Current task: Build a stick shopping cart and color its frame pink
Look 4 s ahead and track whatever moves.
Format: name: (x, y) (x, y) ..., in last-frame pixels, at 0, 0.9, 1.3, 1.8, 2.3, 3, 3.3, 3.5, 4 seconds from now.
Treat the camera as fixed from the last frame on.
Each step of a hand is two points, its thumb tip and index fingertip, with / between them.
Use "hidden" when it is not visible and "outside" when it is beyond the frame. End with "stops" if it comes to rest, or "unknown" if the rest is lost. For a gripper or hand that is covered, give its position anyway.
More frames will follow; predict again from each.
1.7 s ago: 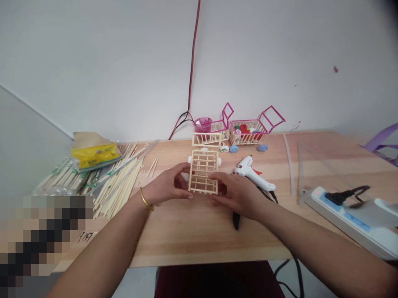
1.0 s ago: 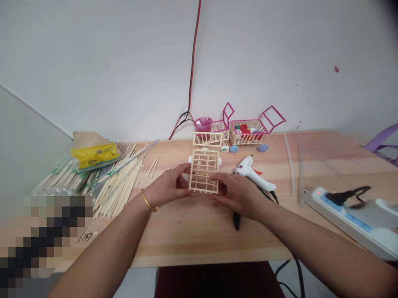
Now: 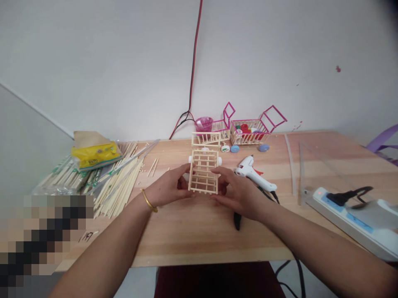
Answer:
right hand: (215, 195)/(210, 173) (214, 195)/(213, 159) (214, 197)/(211, 160) (215, 198)/(215, 158) (216, 191)/(216, 160) (216, 191)/(214, 165) (216, 191)/(215, 164) (216, 191)/(214, 165) (216, 190)/(210, 173)

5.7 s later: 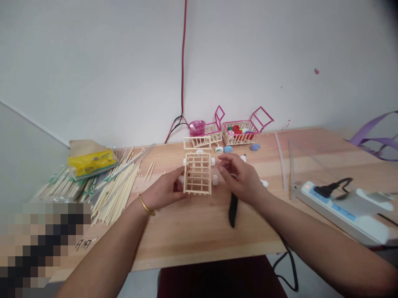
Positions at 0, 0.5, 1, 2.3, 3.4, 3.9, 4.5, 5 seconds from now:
wooden stick cart basket with handle: (198, 172) (197, 172) (198, 172) (197, 171) (193, 163) (172, 146) stops
white hot glue gun: (246, 168) (246, 168) (246, 168) (240, 169) (239, 145) (228, 157) (225, 162) (226, 161)
left hand: (190, 195)/(193, 173) (190, 195)/(193, 171) (190, 195)/(193, 173) (188, 194)/(192, 172) (187, 190)/(188, 167) (178, 169)/(171, 154) stops
right hand: (220, 168)/(219, 160) (219, 173)/(215, 162) (220, 172)/(216, 162) (243, 179)/(249, 169) (236, 156)/(238, 161) (226, 169)/(237, 178) (223, 173)/(234, 181) (223, 172)/(236, 180)

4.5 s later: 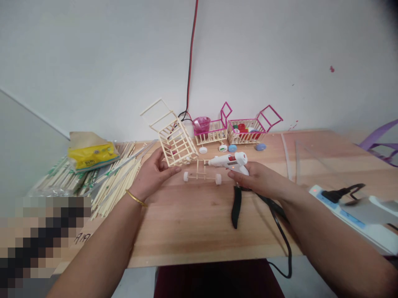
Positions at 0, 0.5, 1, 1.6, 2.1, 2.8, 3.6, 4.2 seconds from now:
wooden stick cart basket with handle: (177, 143) (178, 144) (178, 144) (178, 144) (180, 145) (189, 153) (202, 165) (202, 165)
white hot glue gun: (230, 161) (231, 160) (231, 160) (223, 164) (223, 164) (238, 156) (236, 167) (236, 160)
left hand: (181, 167)/(177, 150) (182, 168)/(177, 150) (181, 168)/(176, 151) (181, 168)/(177, 150) (182, 169)/(177, 151) (186, 180)/(185, 156) (190, 188)/(194, 167) (191, 188)/(195, 164)
right hand: (228, 173)/(239, 181) (228, 172)/(241, 180) (228, 172)/(238, 180) (221, 175)/(222, 181) (220, 175)/(220, 181) (232, 163)/(236, 160) (239, 173)/(239, 168) (219, 185)/(220, 172)

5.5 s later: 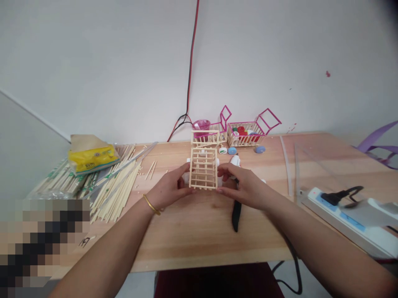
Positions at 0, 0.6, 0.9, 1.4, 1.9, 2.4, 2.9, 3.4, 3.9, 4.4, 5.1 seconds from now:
left hand: (193, 190)/(196, 166) (192, 190)/(196, 167) (193, 190)/(197, 168) (192, 190)/(197, 167) (193, 190)/(197, 167) (192, 188)/(196, 166) (192, 188)/(195, 164) (192, 187)/(195, 163) (194, 190)/(194, 164) (195, 191)/(197, 169) (195, 195)/(196, 174)
right hand: (218, 189)/(214, 172) (217, 193)/(214, 172) (216, 193)/(215, 172) (218, 191)/(216, 171) (218, 189)/(216, 169) (218, 188)/(215, 168) (218, 188)/(216, 168) (218, 188)/(215, 168) (217, 190)/(215, 168) (217, 193)/(213, 170) (219, 197)/(212, 175)

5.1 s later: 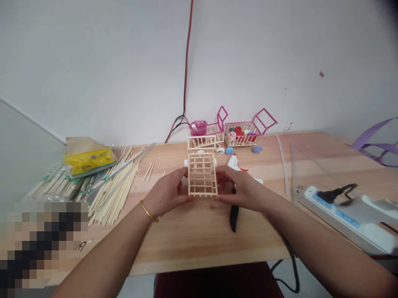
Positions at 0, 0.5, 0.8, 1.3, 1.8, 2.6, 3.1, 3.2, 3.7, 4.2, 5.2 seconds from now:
left hand: (193, 196)/(194, 175) (192, 195)/(193, 172) (191, 193)/(193, 169) (192, 190)/(193, 167) (191, 189)/(192, 167) (189, 190)/(194, 171) (190, 191)/(194, 168) (191, 191)/(194, 167) (189, 192)/(193, 170) stops
right hand: (216, 198)/(209, 176) (215, 196)/(210, 176) (216, 194)/(211, 174) (218, 191)/(211, 172) (217, 191)/(211, 172) (216, 191)/(210, 172) (218, 192)/(211, 172) (218, 192)/(211, 172) (219, 191)/(211, 173) (227, 174)/(223, 163) (231, 178)/(232, 164)

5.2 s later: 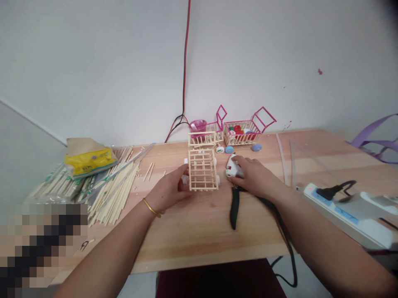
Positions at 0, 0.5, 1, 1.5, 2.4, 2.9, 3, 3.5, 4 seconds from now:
white hot glue gun: (234, 168) (239, 151) (233, 159) (231, 162) (233, 161) stops
left hand: (190, 193)/(193, 170) (190, 194)/(193, 171) (192, 196)/(193, 171) (191, 194)/(194, 169) (190, 194)/(193, 172) (188, 195)/(191, 180) stops
right hand: (230, 177)/(231, 162) (235, 161)/(237, 145) (223, 163)/(225, 156) (219, 171)/(220, 168) (221, 167)/(223, 162) (221, 168)/(225, 165) (221, 168)/(224, 165) (221, 169)/(225, 167) (221, 168)/(223, 163)

